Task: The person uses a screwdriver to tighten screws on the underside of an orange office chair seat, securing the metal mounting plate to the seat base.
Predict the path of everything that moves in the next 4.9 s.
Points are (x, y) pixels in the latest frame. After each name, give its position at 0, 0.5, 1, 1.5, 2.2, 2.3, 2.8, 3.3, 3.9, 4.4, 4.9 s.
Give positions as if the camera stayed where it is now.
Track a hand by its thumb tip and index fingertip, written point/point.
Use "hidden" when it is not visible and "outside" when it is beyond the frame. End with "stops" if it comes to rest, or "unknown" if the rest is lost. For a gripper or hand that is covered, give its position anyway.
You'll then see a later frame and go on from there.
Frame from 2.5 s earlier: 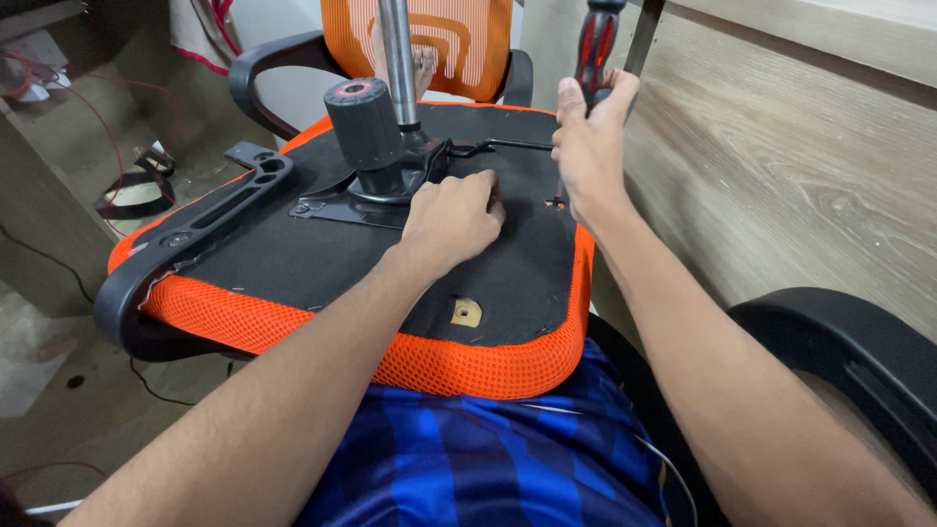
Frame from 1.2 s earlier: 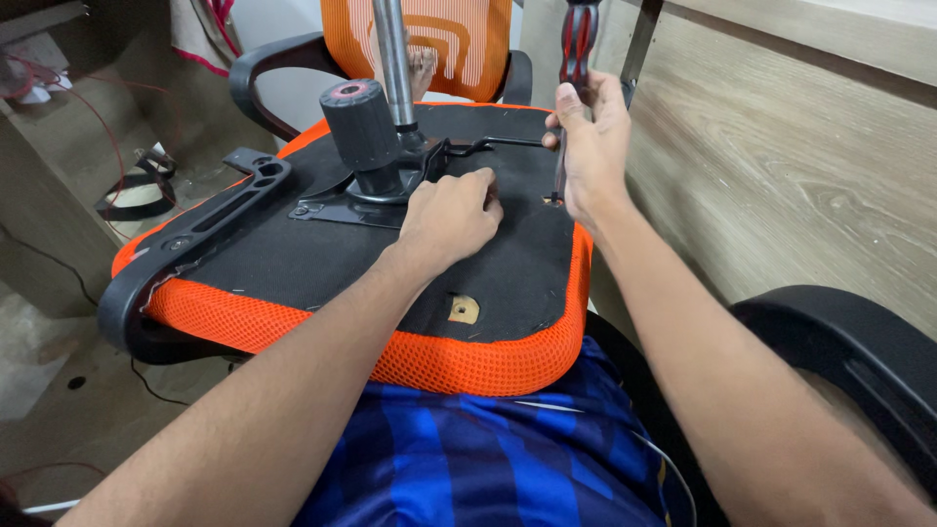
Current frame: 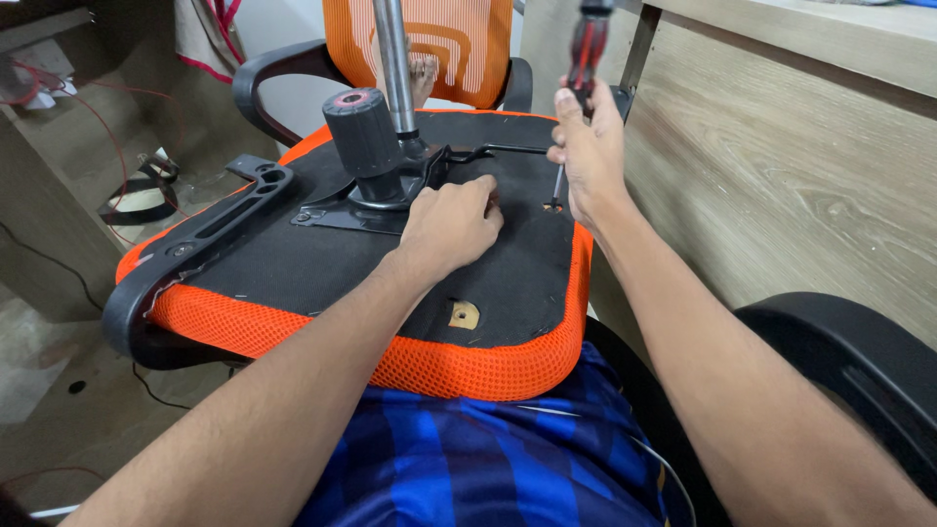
red and black screwdriver: (580, 91) (571, 90) (568, 91) (567, 93) (589, 92) (572, 92) (580, 89) (553, 88) (560, 89) (583, 90) (554, 89)
left hand: (491, 212)/(488, 208) (487, 211)/(492, 208) (490, 215)/(495, 208) (489, 216)/(494, 207) (487, 217)/(496, 208) (488, 217)/(495, 207) (488, 217)/(497, 207) (491, 218)/(496, 205) (490, 216)/(497, 206) (506, 209)/(500, 206) (549, 190)/(542, 173)
right hand: (561, 89)/(560, 79) (551, 93)/(554, 83) (565, 95)/(553, 83) (571, 98)/(554, 88) (586, 93)/(582, 91) (583, 92)/(558, 89) (575, 94)/(565, 95) (541, 93)/(543, 88) (553, 93)/(548, 84) (563, 95)/(589, 85) (567, 98)/(557, 80)

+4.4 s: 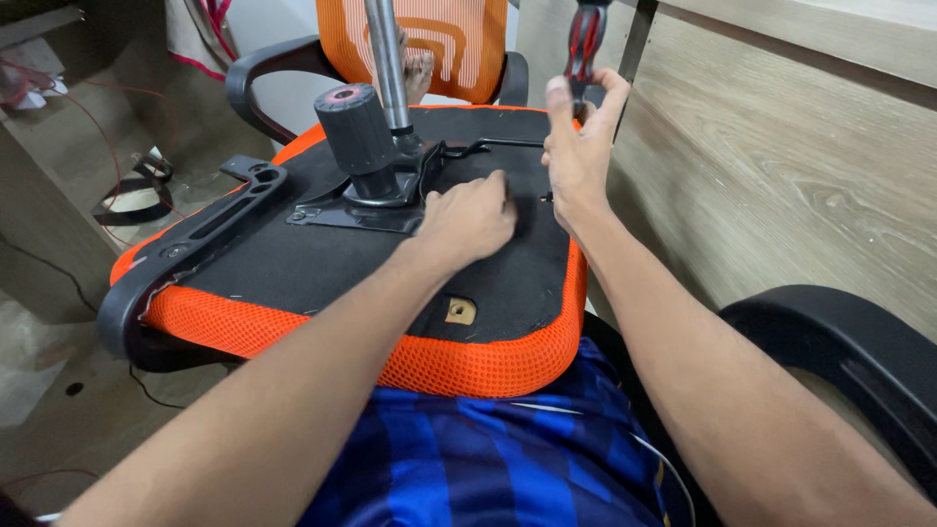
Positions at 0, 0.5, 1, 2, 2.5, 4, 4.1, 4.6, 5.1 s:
red and black screwdriver: (577, 82) (548, 82) (577, 86) (557, 82) (551, 82) (556, 78) (562, 79) (558, 77) (550, 76)
left hand: (501, 205)/(495, 201) (544, 184)/(537, 168) (546, 195)/(537, 192) (547, 187)/(540, 185) (545, 189)/(538, 186) (559, 189)/(546, 196) (551, 185)/(546, 196) (558, 192)/(542, 187) (545, 188)/(547, 194)
right hand: (557, 88)/(583, 78) (561, 90)/(551, 73) (571, 98)/(563, 91) (552, 94)/(562, 69) (552, 68)/(538, 68) (527, 92)/(568, 57) (530, 94)/(570, 65) (534, 96)/(571, 64) (540, 93)/(547, 63)

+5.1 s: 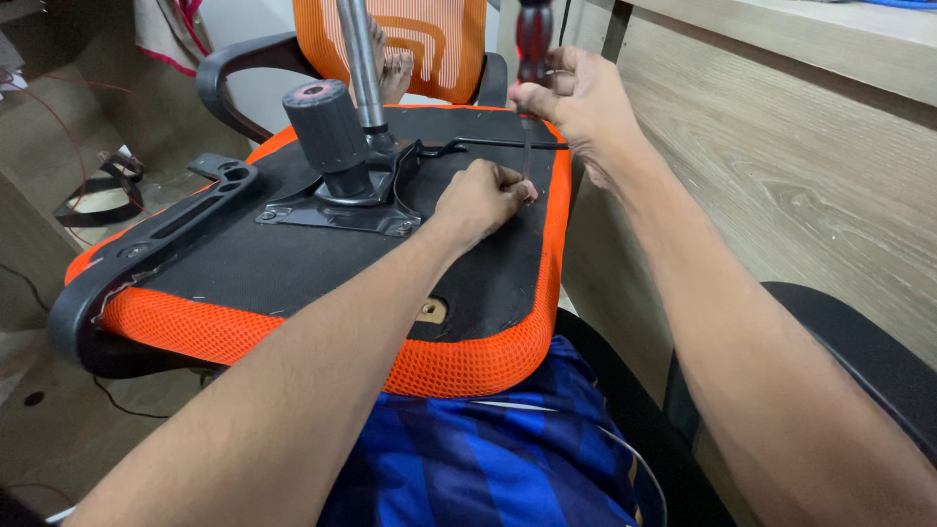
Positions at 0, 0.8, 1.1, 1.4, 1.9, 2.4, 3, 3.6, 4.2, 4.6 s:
red and black screwdriver: (530, 76) (565, 82) (529, 77) (528, 78) (542, 77) (545, 77) (551, 77) (565, 76) (559, 118) (541, 133)
left hand: (526, 188)/(529, 193) (526, 192)/(527, 190) (521, 190)/(530, 193) (529, 193)/(527, 189) (528, 190)/(527, 189) (540, 195)/(521, 186) (526, 189)/(529, 190) (530, 195)/(523, 189) (521, 198)/(519, 193) (513, 199)/(510, 187)
right hand: (520, 93)/(528, 63) (516, 95)/(542, 75) (516, 88)/(522, 72) (495, 98)/(533, 68) (508, 91)/(549, 65) (508, 110)/(548, 76) (511, 96)/(535, 71) (527, 89)/(563, 74) (547, 130)/(565, 117) (532, 149)/(550, 137)

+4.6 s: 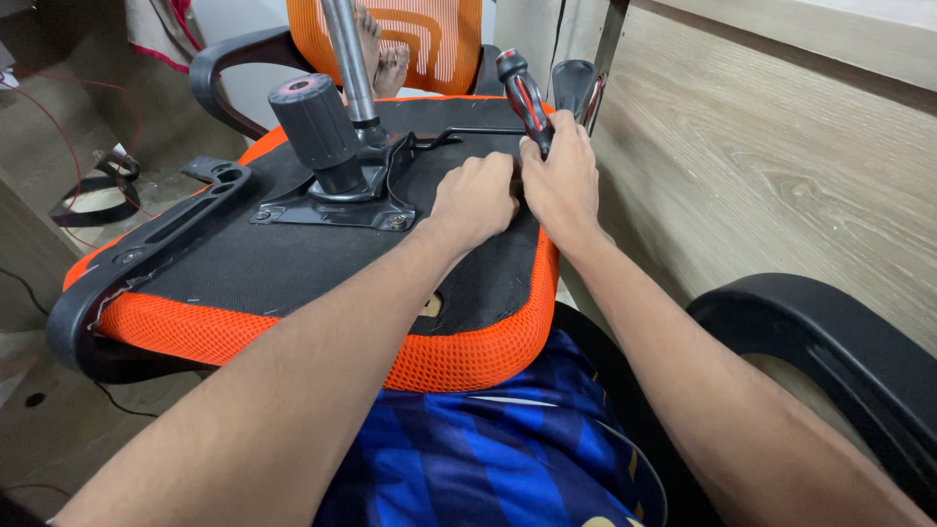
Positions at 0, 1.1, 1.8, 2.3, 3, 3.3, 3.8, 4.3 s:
red and black screwdriver: (537, 126) (544, 130) (542, 129) (542, 130) (540, 132) (537, 134) (529, 141) (529, 153)
right hand: (528, 142)/(546, 130) (530, 141)/(548, 133) (531, 143)/(548, 136) (529, 144)/(548, 139) (527, 146)/(544, 140) (526, 148)/(543, 143) (521, 156)/(538, 152) (521, 181)/(523, 170)

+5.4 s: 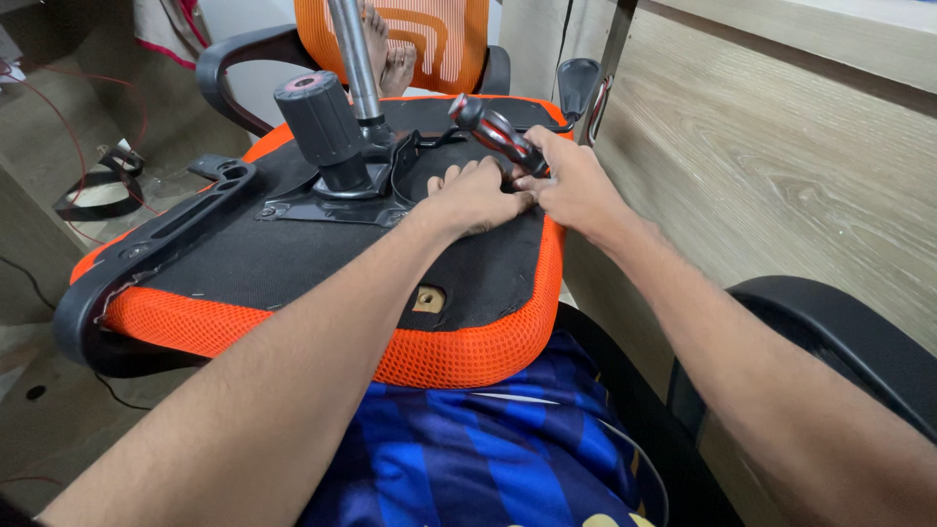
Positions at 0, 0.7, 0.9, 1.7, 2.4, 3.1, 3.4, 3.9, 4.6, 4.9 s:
left hand: (533, 203)/(510, 185) (531, 201)/(507, 193) (530, 201)/(512, 193) (533, 198)/(499, 176) (532, 197)/(498, 177) (532, 200)/(496, 180) (535, 195)/(501, 173) (534, 197)/(491, 174) (482, 186)/(491, 180) (487, 192)/(486, 188)
right hand: (523, 184)/(522, 160) (523, 183)/(527, 173) (522, 182)/(526, 169) (517, 184)/(538, 176) (526, 180)/(516, 164) (522, 181)/(537, 174) (524, 184)/(518, 171) (517, 182)/(538, 158) (530, 175)/(535, 175) (513, 183)/(539, 165)

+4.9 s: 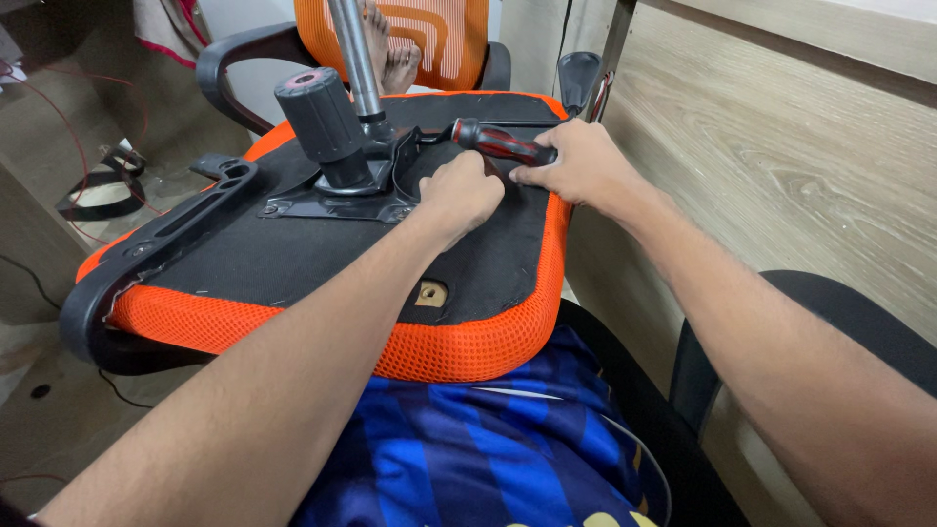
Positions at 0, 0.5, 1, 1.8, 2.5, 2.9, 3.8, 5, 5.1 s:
left hand: (487, 189)/(486, 184) (524, 191)/(512, 178) (516, 191)/(502, 184) (518, 189)/(494, 176) (500, 195)/(498, 182) (503, 188)/(516, 170) (505, 190)/(504, 180) (525, 186)/(511, 172) (525, 186)/(509, 178)

